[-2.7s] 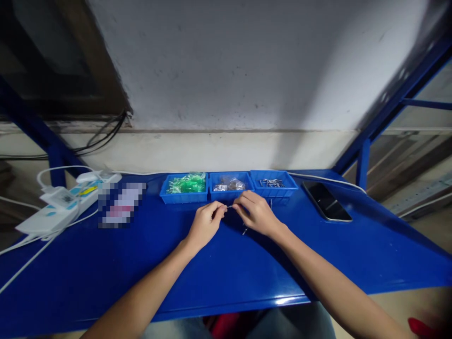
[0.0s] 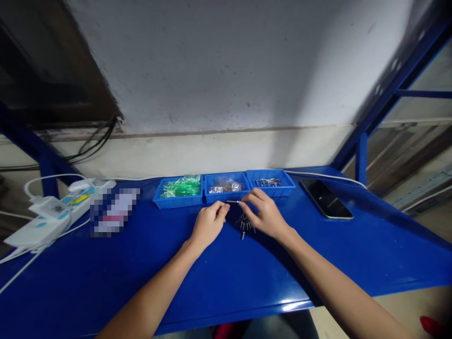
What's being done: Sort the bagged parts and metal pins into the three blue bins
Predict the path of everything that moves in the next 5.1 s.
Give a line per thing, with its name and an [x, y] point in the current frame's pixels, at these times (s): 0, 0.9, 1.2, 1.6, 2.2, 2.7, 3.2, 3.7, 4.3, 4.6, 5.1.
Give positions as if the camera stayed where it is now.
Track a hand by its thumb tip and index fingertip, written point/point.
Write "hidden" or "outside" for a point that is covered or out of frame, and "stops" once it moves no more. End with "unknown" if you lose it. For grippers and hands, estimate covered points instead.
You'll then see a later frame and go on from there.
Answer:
metal pin: [234, 202] [235, 210] [234, 209] [267, 181] hidden hidden hidden hidden hidden hidden hidden
metal pin: hidden hidden hidden [235, 210] [232, 211] [242, 197] hidden hidden hidden hidden hidden
metal pin: hidden hidden hidden hidden hidden hidden hidden hidden [234, 208] [232, 209] [262, 186]
left hand: [228, 207]/[230, 212] [229, 207]/[230, 214] [227, 207]/[229, 212] [233, 215]/[231, 214] [228, 208]/[230, 210] [236, 213]/[235, 214] [239, 223]/[238, 221] [229, 218]/[231, 218] [229, 207]/[230, 210] [228, 204]/[228, 214] [213, 217]/[221, 213]
right hand: [244, 202]/[242, 204] [242, 208]/[242, 210] [239, 211]/[239, 213] [268, 182]/[271, 178] [241, 211]/[237, 210] [249, 196]/[247, 200] [250, 207]/[258, 212] [240, 210]/[243, 220] [240, 208]/[240, 212] [237, 212]/[238, 215] [258, 191]/[262, 183]

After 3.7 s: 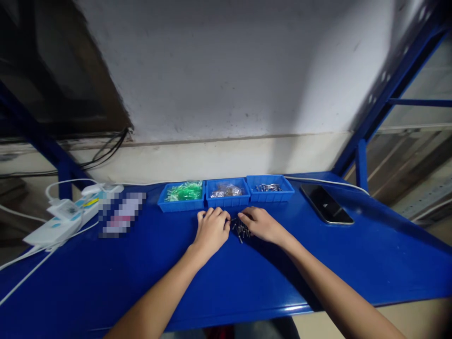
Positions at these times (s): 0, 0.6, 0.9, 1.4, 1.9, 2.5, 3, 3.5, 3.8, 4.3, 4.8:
metal pin: hidden [233, 212] [231, 213] [260, 191] hidden hidden hidden hidden hidden hidden hidden
metal pin: hidden hidden hidden hidden hidden hidden [229, 219] [229, 214] [240, 202] hidden hidden
left hand: [229, 222]/[230, 222] [228, 210]/[229, 214] [227, 208]/[227, 217] [213, 221]/[221, 217] [224, 221]/[227, 221] [226, 215]/[229, 219] [228, 222]/[228, 228] [224, 213]/[228, 219] [223, 214]/[227, 216] [220, 212]/[221, 219] [221, 212]/[224, 215]
right hand: [239, 214]/[242, 224] [238, 212]/[239, 216] [235, 215]/[237, 219] [256, 196]/[260, 188] [237, 219]/[232, 215] [233, 218]/[230, 219] [230, 220]/[235, 229] [233, 217]/[232, 214] [248, 201]/[248, 209] [232, 218]/[231, 214] [235, 213]/[235, 218]

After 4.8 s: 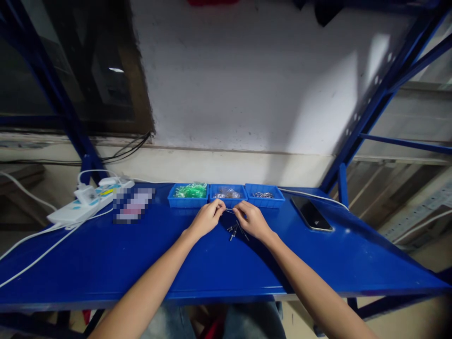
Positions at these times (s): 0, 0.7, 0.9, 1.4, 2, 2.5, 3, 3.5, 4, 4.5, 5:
metal pin: [230, 210] [257, 194] hidden hidden hidden hidden hidden hidden hidden hidden hidden
metal pin: hidden [233, 215] [228, 214] [230, 211] [258, 193] hidden hidden hidden hidden hidden hidden
metal pin: hidden hidden hidden hidden hidden [230, 211] [231, 209] [260, 194] hidden hidden hidden
left hand: [224, 208]/[226, 211] [226, 213]/[228, 214] [224, 211]/[226, 215] [226, 210]/[228, 213] [233, 219]/[241, 216] [224, 208]/[225, 213] [226, 208]/[228, 214] [234, 226]/[234, 227] [222, 220]/[231, 222] [227, 213]/[230, 208] [227, 209]/[227, 213]
right hand: [235, 209]/[235, 215] [256, 196]/[257, 197] [234, 214]/[234, 211] [234, 212]/[233, 214] [258, 190]/[261, 186] [237, 214]/[236, 212] [236, 211]/[235, 210] [263, 191]/[265, 186] [235, 215]/[234, 213] stops

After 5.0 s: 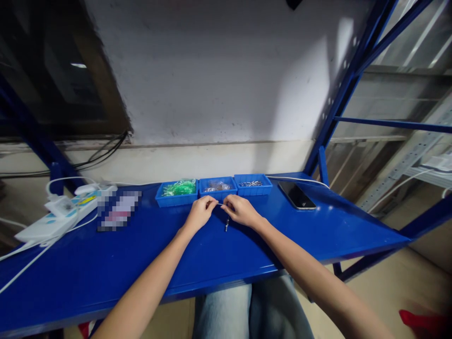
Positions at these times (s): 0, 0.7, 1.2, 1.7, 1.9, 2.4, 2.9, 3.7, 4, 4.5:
metal pin: hidden [231, 199] [232, 202] [222, 201] [220, 202] [217, 207] [247, 183] hidden hidden hidden
metal pin: [227, 226] [227, 226] [227, 226] [227, 226] [227, 226] [227, 226] [225, 222] [214, 215] stops
right hand: [223, 206]/[225, 207] [237, 191]/[237, 189] [238, 203]/[238, 201] [228, 199]/[228, 203] [225, 201]/[225, 205] [222, 206]/[220, 207] [247, 184]/[247, 182] [292, 198]/[306, 192] [291, 201]/[301, 198] [292, 200]/[300, 196]

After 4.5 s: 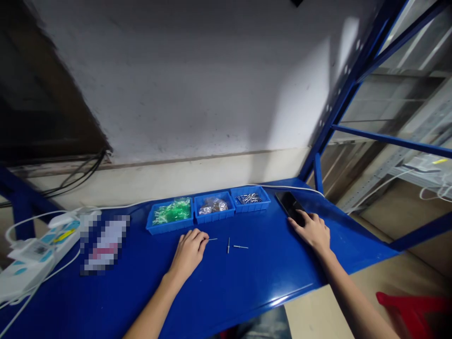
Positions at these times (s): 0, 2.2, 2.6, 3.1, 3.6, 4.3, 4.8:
white earbud: hidden [303, 224] [307, 210] [316, 217] stops
metal pin: [212, 239] hidden [206, 240] [210, 240] [211, 241] [243, 200] hidden
right hand: [291, 217]/[298, 210] [308, 226]/[307, 222] [311, 212]/[310, 210] [298, 219]/[296, 215] [227, 239]/[224, 232] [243, 204]/[243, 203] [283, 227]/[289, 219]

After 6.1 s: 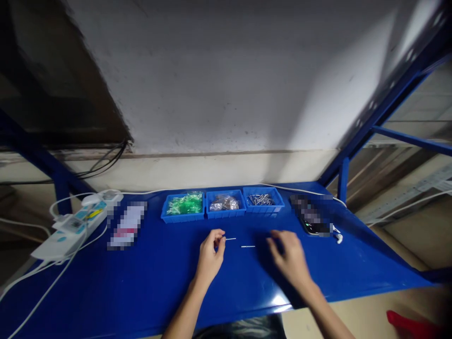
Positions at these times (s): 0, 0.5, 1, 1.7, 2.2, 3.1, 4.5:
blue bin of bagged metal parts: [225, 202] [225, 202] [225, 202] [225, 202] [225, 202] [230, 225] [222, 213]
blue bin of metal pins: [263, 200] [263, 200] [263, 200] [263, 200] [263, 200] [273, 211] [272, 217]
clear bags of metal parts: [225, 202] [225, 202] [225, 202] [225, 202] [225, 202] [231, 227] [237, 227]
metal pin: [230, 239] [228, 239] [254, 214] hidden hidden hidden hidden
metal pin: [248, 247] [248, 247] [248, 247] [236, 243] [241, 220] hidden hidden
left hand: [223, 237]/[224, 235] [222, 238]/[224, 236] [239, 248]/[237, 241] [231, 234]/[231, 247] [224, 231]/[226, 249] [225, 230]/[222, 224] [226, 233]/[215, 213]
right hand: [274, 239]/[274, 233] [236, 240]/[234, 243] [259, 219]/[257, 222] [241, 244]/[238, 245] [245, 222]/[245, 226] [283, 221]/[285, 217] [279, 221]/[283, 216]

